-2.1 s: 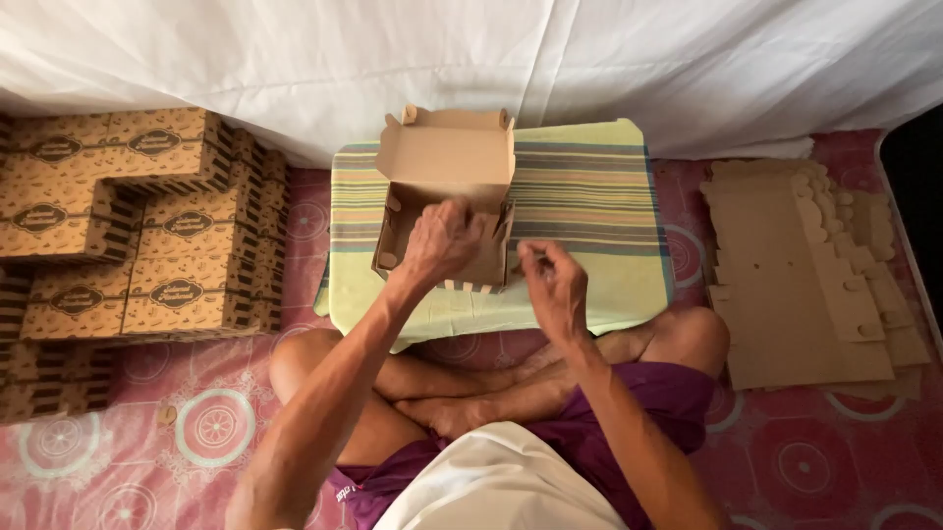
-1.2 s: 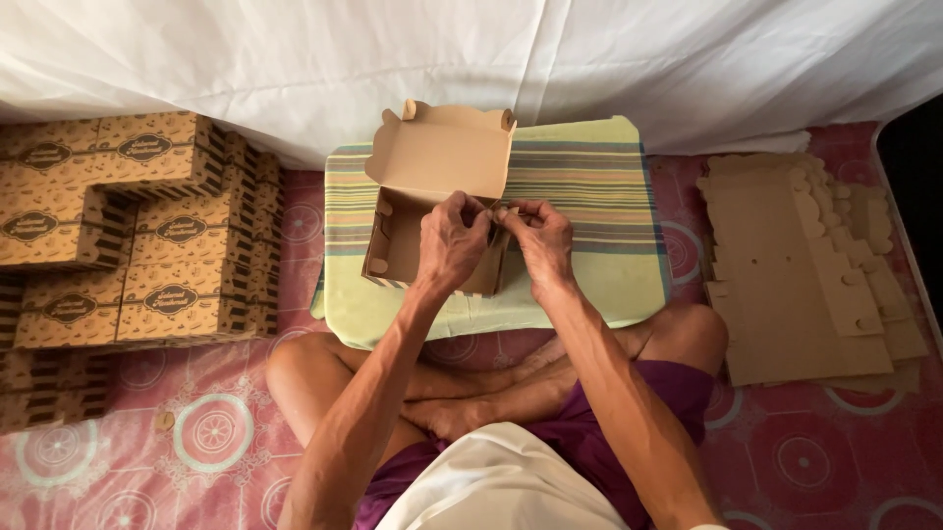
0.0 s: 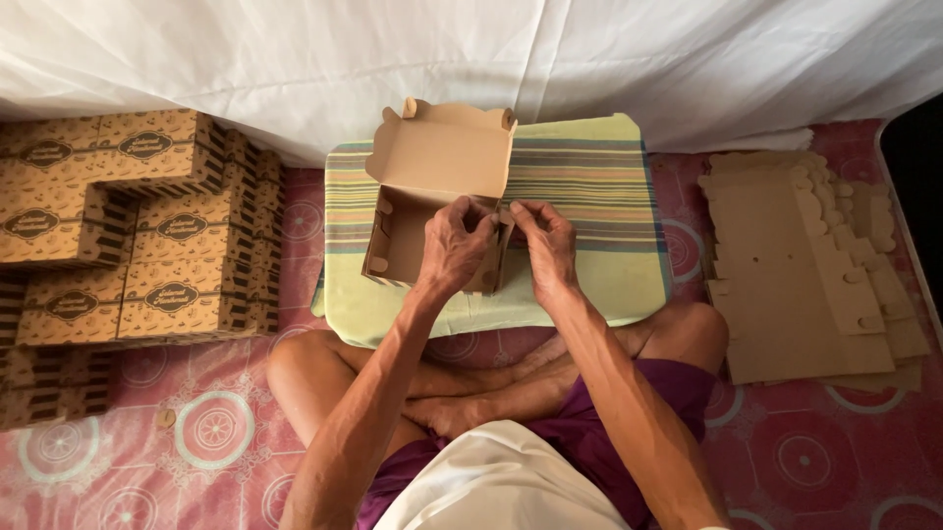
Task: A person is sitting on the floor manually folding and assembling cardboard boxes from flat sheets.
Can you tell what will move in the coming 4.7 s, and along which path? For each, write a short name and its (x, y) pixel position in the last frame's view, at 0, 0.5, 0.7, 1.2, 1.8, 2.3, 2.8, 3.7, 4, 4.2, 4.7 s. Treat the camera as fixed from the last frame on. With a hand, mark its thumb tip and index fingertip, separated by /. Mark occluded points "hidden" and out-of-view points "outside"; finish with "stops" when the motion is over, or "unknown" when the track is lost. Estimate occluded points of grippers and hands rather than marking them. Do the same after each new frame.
left hand: (495, 221)/(488, 226) (494, 212)/(491, 220) (494, 220)/(487, 227) (396, 194)/(369, 199) (403, 215)/(391, 216) (411, 262)/(389, 275) (398, 270)/(384, 283) (413, 239)/(382, 270) (408, 214)/(391, 229) (399, 217)/(389, 224) (404, 215)/(379, 223)
right hand: (513, 207)/(512, 204) (514, 208)/(509, 207) (522, 215)/(523, 204) (489, 223)/(513, 244) (514, 204)/(520, 220) (512, 254)/(538, 268) (511, 253)/(539, 265) (490, 227)/(531, 248) (498, 203)/(522, 216) (504, 205)/(521, 217) (484, 192)/(518, 200)

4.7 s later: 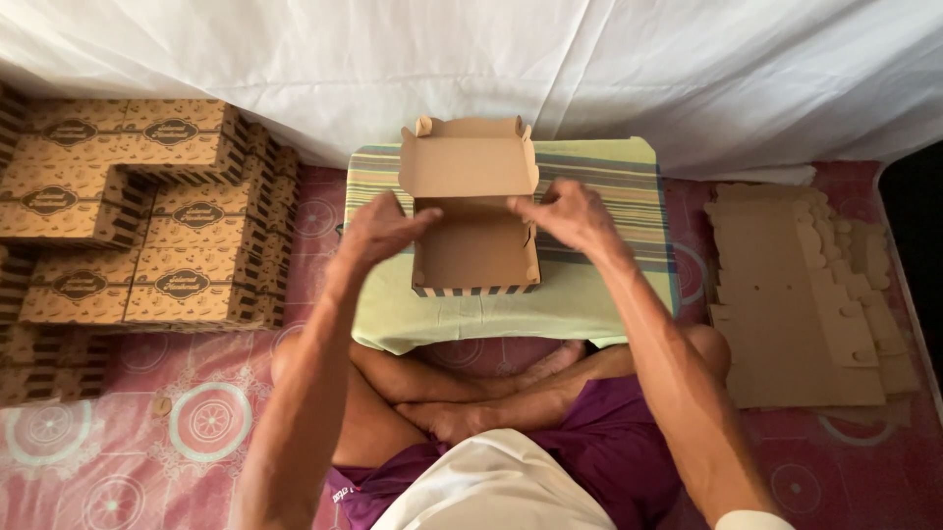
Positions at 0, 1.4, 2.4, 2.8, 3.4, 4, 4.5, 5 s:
brown printed cardboard box with hinged lid: (471, 209) (484, 248) (507, 235) (505, 232) (478, 210) (481, 215) (484, 219) (488, 218)
left hand: (434, 220)/(406, 227) (407, 267)/(418, 229) (448, 267)/(446, 247) (448, 260)/(449, 247) (401, 189)/(398, 213) (399, 215)/(392, 214) (395, 217)/(387, 220) (406, 226)/(403, 228)
right hand: (512, 205)/(541, 215) (531, 255)/(534, 223) (482, 290)/(501, 268) (465, 270)/(481, 260) (512, 295)/(527, 294) (439, 211)/(438, 198) (409, 208)/(410, 209) (423, 222)/(423, 220)

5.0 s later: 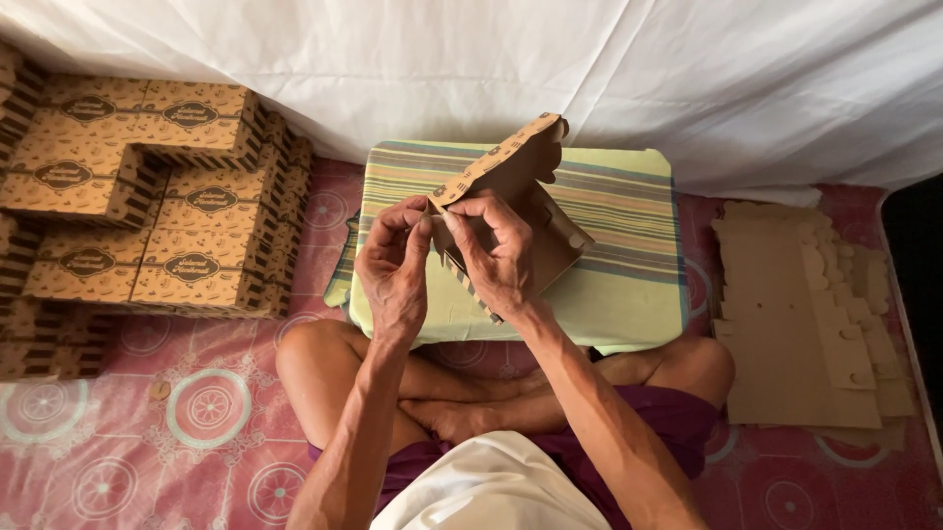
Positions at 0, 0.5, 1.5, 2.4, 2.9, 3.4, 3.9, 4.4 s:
left hand: (428, 219)/(425, 221) (433, 220)/(429, 220) (440, 221)/(437, 222) (449, 237)/(443, 232) (440, 233)/(432, 224) (452, 233)/(438, 222) (432, 235)/(439, 225) (432, 242)/(440, 230)
right hand: (446, 216)/(445, 214) (444, 223)/(445, 220) (453, 229)/(452, 224) (460, 235)/(464, 234) (463, 228)/(462, 223) (464, 244)/(460, 245) (454, 238)/(461, 247) (460, 238)/(466, 249)

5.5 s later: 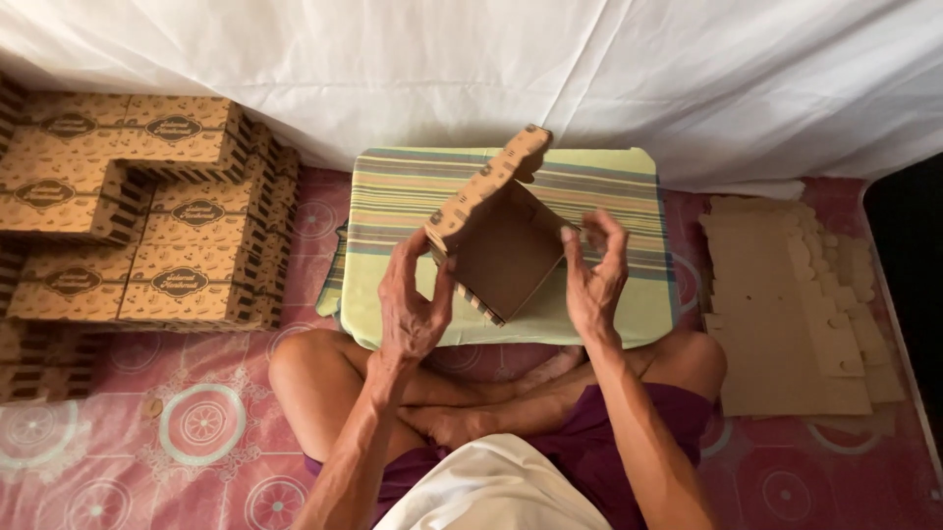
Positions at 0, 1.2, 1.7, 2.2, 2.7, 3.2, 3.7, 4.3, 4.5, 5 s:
brown printed cardboard box with hinged lid: (498, 233) (453, 238) (452, 244) (446, 247) (443, 247) (444, 246) (445, 247) stops
left hand: (451, 260)/(435, 224) (433, 236)/(406, 229) (514, 223)/(514, 219) (506, 228)/(504, 227) (502, 232)/(505, 232) (504, 233)/(507, 232) (498, 228)/(500, 232) (509, 220)/(506, 231) (513, 220)/(506, 228) (413, 227)/(409, 225)
right hand: (564, 230)/(595, 211) (531, 197)/(539, 197) (526, 216)/(528, 210) (523, 221)/(526, 218) (520, 221)/(519, 217) (514, 225)/(519, 219) (515, 230)/(523, 228) (526, 247)/(524, 220) (523, 240)/(532, 210) (536, 201)/(535, 180)

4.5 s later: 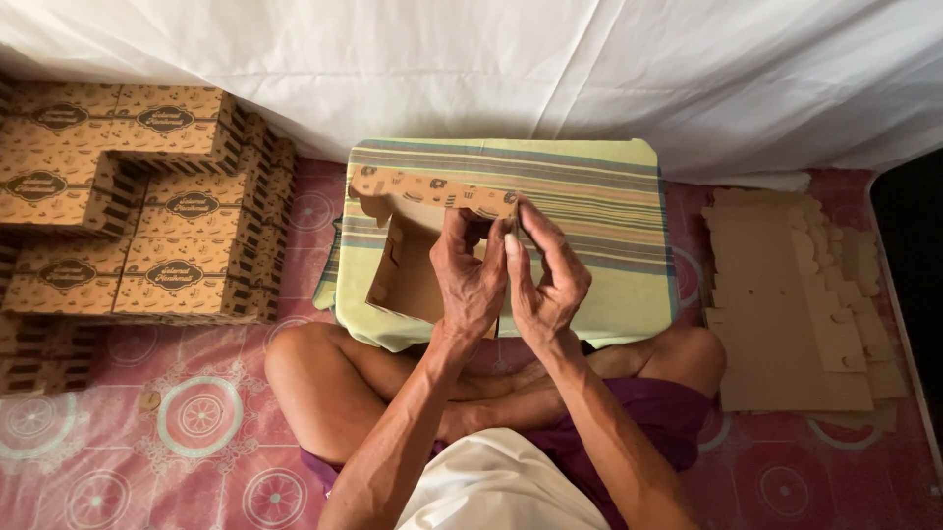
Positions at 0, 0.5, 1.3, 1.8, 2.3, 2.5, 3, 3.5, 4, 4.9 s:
brown printed cardboard box with hinged lid: (435, 249) (442, 246) (465, 234) (467, 239) (467, 251) (467, 256) (469, 258) (472, 260) (470, 260) (464, 265)
left hand: (504, 218)/(496, 226) (402, 227)/(398, 225) (387, 193)/(392, 172) (388, 201)/(393, 173) (395, 215)/(397, 189) (391, 225)/(396, 198) (407, 289)/(431, 263) (406, 306)/(429, 272) (407, 313)/(424, 277) (414, 288)/(405, 259)
right hand: (514, 239)/(523, 208) (528, 198)/(527, 177) (545, 176)/(537, 163) (550, 184)/(542, 183) (550, 206)/(539, 196) (549, 220)/(541, 192) (546, 273)/(530, 252) (545, 294)/(527, 270) (530, 308)/(524, 275) (445, 279)/(447, 223)

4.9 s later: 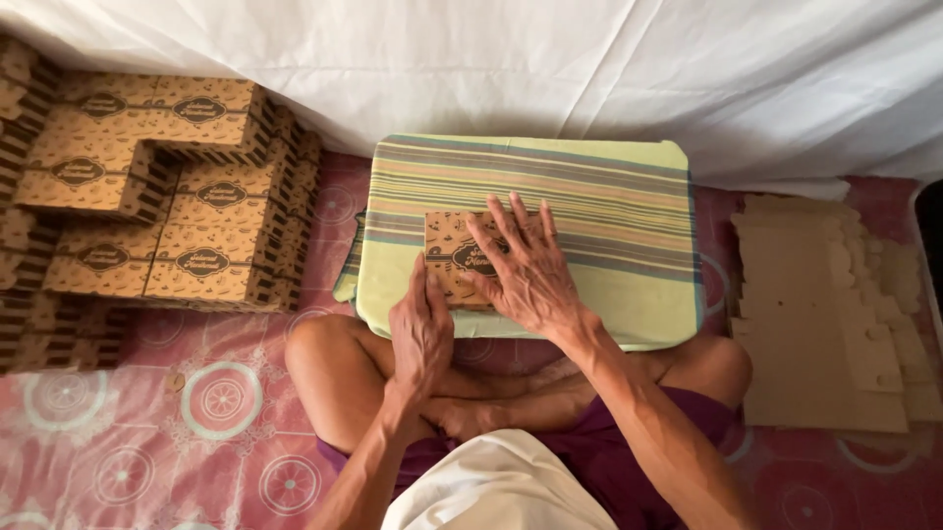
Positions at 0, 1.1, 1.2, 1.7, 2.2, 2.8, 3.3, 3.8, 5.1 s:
left hand: (432, 282)/(425, 252) (443, 295)/(437, 251) (455, 296)/(466, 263) (447, 296)/(469, 270) (511, 305)/(534, 282) (431, 285)/(422, 301) (430, 236)/(427, 264) (426, 242)/(431, 268) (455, 301)/(451, 254)
right hand: (464, 275)/(468, 218) (455, 304)/(466, 216) (460, 301)/(464, 216) (547, 298)/(529, 279) (545, 295)/(529, 271) (556, 286)/(555, 249) (548, 255)/(555, 214) (548, 256)/(555, 219) (551, 307)/(555, 293)

